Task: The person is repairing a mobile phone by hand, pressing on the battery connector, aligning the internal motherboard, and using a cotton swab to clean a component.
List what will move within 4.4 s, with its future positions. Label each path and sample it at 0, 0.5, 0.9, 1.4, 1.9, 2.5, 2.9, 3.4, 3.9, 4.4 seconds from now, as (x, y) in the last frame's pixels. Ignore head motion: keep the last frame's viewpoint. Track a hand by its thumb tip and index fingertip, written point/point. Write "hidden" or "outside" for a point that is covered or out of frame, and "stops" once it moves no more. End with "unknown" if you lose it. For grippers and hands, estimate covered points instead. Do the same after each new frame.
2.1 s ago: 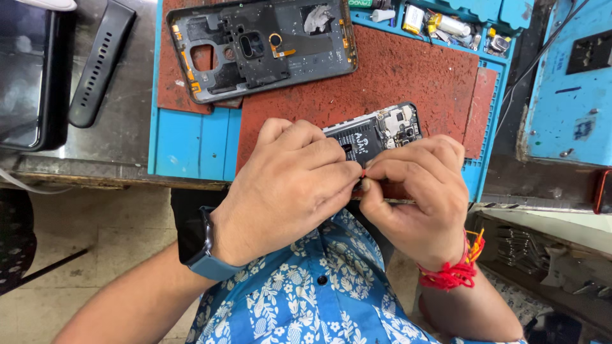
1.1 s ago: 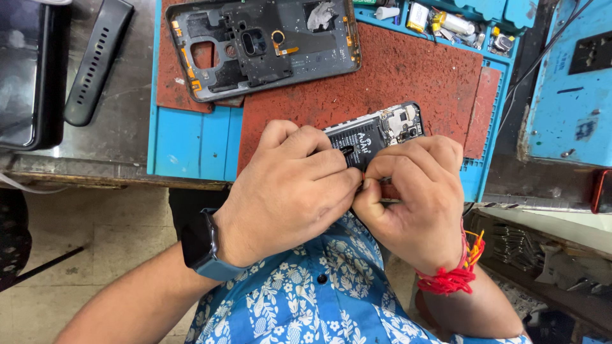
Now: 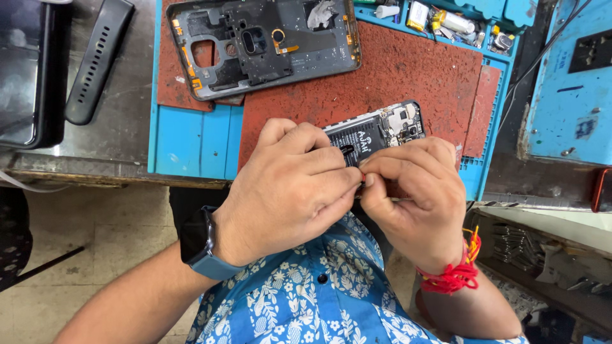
right hand: (367, 174)/(369, 169) (374, 185)/(376, 177) (370, 179)/(368, 176) (370, 183)/(373, 180) (375, 180)/(372, 169) (366, 166)/(373, 175) (369, 177)/(371, 176) stops

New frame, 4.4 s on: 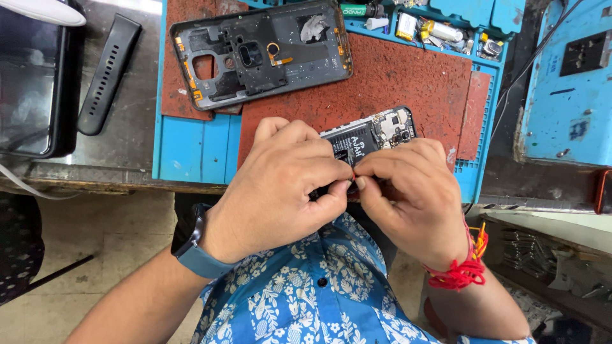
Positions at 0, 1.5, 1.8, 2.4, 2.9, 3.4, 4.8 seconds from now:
opened smartphone body with black battery: (348, 149) (348, 155) (351, 155) (371, 159) (354, 149) (359, 153) (353, 146)
phone motherboard with cameras and metal shields: (394, 128) (394, 134) (397, 135) (407, 140) (399, 131) (401, 135) (392, 134)
left hand: (344, 193)/(347, 182) (343, 195)/(343, 188) (345, 192)/(344, 184) (364, 160)/(367, 144) (367, 203)/(391, 142) (369, 197)/(381, 149) (356, 188)/(354, 172)
right hand: (362, 179)/(363, 171) (420, 164)/(412, 170) (395, 184)/(393, 178) (427, 155)/(436, 150) (408, 166)/(411, 149) (400, 185)/(431, 143) (414, 159)/(422, 143)

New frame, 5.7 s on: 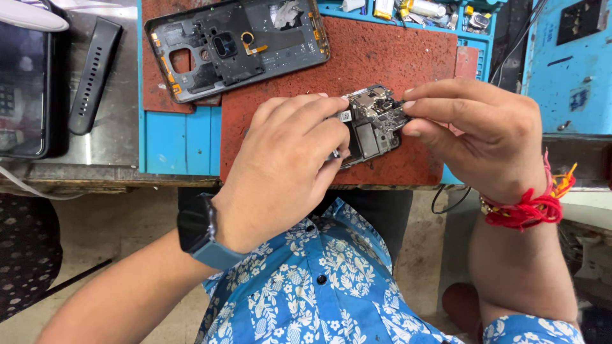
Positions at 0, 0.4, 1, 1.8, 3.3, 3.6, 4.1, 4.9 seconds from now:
opened smartphone body with black battery: (342, 137) (338, 139) (324, 138) (323, 139) (332, 150) (348, 156) (348, 146) (347, 145)
phone motherboard with cameras and metal shields: (379, 110) (374, 123) (375, 119) (375, 122) (374, 124) (391, 125) (379, 102) (377, 103)
left hand: (339, 157)/(339, 146) (331, 148)/(328, 130) (363, 176)/(364, 159) (361, 176)/(366, 170) (338, 185)/(351, 90) (355, 199)/(351, 103) (352, 144)/(350, 97) (350, 142)/(349, 94)
right hand: (404, 126)/(411, 106) (391, 153)/(400, 135) (396, 144)/(406, 119) (395, 151)/(405, 118) (390, 159)/(380, 143) (393, 159)/(420, 114) (396, 130)/(418, 94) (427, 111)/(433, 115)

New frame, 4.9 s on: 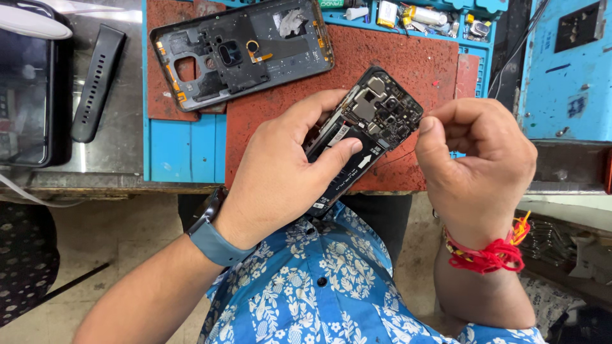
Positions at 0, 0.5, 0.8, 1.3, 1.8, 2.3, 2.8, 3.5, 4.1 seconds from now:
opened smartphone body with black battery: (352, 148) (352, 146) (351, 147) (354, 148) (350, 146) (355, 147) (364, 157) (364, 160) (365, 163)
phone motherboard with cameras and metal shields: (382, 107) (383, 104) (381, 105) (385, 111) (379, 106) (379, 107) (385, 129) (382, 134) (383, 144)
left hand: (356, 145)/(354, 98) (354, 145)/(351, 96) (354, 146)/(354, 99) (356, 153)/(356, 105) (354, 152)/(353, 103) (356, 120)/(368, 122) (351, 148)/(359, 139) (345, 157)/(357, 147) (344, 175)/(358, 149)
right hand: (431, 114)/(437, 118) (418, 134)/(434, 109) (406, 130)/(423, 105) (428, 120)/(414, 106) (422, 110)/(411, 94) (421, 106)/(413, 86) (390, 162)/(387, 136) (386, 157)/(392, 142) (390, 165)/(395, 142)

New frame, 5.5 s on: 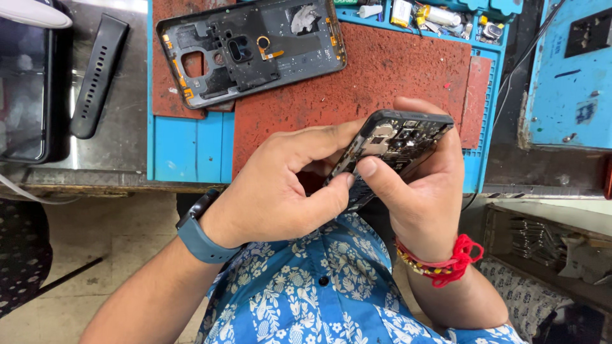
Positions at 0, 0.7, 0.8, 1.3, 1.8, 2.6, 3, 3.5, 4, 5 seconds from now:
opened smartphone body with black battery: (384, 161) (392, 166) (394, 170) (396, 185) (403, 196) (401, 193) (395, 176) (344, 158) (352, 145) (328, 141)
phone motherboard with cameras and metal shields: (403, 140) (410, 159) (413, 165) (406, 188) hidden hidden (414, 176) (380, 120) (395, 123) (378, 140)
left hand: (347, 182)/(378, 127) (362, 196)/(385, 142) (362, 199)/(386, 149) (356, 207)/(388, 167) (356, 213)/(396, 175) (357, 210)/(399, 175) (351, 202)/(388, 160) (346, 142)/(382, 89) (349, 140)/(368, 112) (327, 185)/(361, 145)
right hand: (365, 162)/(401, 110) (373, 180)/(417, 127) (373, 182)/(420, 132) (366, 196)/(420, 154) (366, 207)/(435, 164) (367, 202)/(425, 164) (371, 182)/(425, 154) (408, 158)/(466, 109) (429, 151)/(448, 128) (406, 166)/(433, 129)

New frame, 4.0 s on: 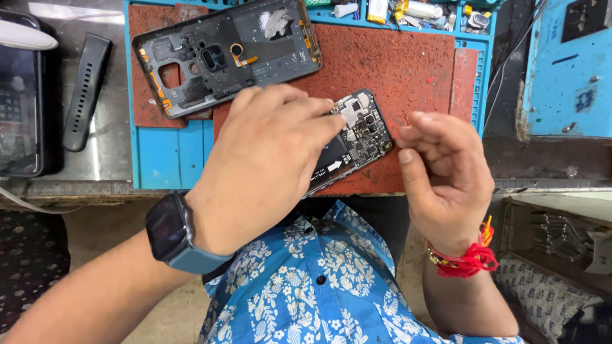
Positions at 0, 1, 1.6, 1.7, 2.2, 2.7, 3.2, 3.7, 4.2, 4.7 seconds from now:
opened smartphone body with black battery: (323, 153) (299, 151) (301, 152) (301, 152) (304, 151) (305, 151) (301, 152) (299, 155) (291, 157) (292, 155)
phone motherboard with cameras and metal shields: (363, 128) (348, 146) (351, 148) (351, 149) (352, 148) (353, 148) (353, 149) (352, 151) (345, 151) (346, 149)
left hand: (320, 147)/(337, 119) (303, 193)/(330, 152) (304, 194)/(329, 138) (304, 194)/(329, 141) (302, 193)/(330, 143) (301, 203)/(323, 146) (304, 201)/(344, 137) (306, 201)/(343, 134) (290, 209)/(309, 187) (281, 207)/(298, 187)
right hand: (407, 153)/(423, 130) (387, 169)/(410, 131) (393, 162)/(408, 138) (394, 162)/(407, 138) (395, 161)/(409, 138) (395, 162)/(408, 139) (398, 163)/(398, 156) (387, 186)/(371, 177) (364, 185)/(373, 169) (332, 200)/(337, 180)

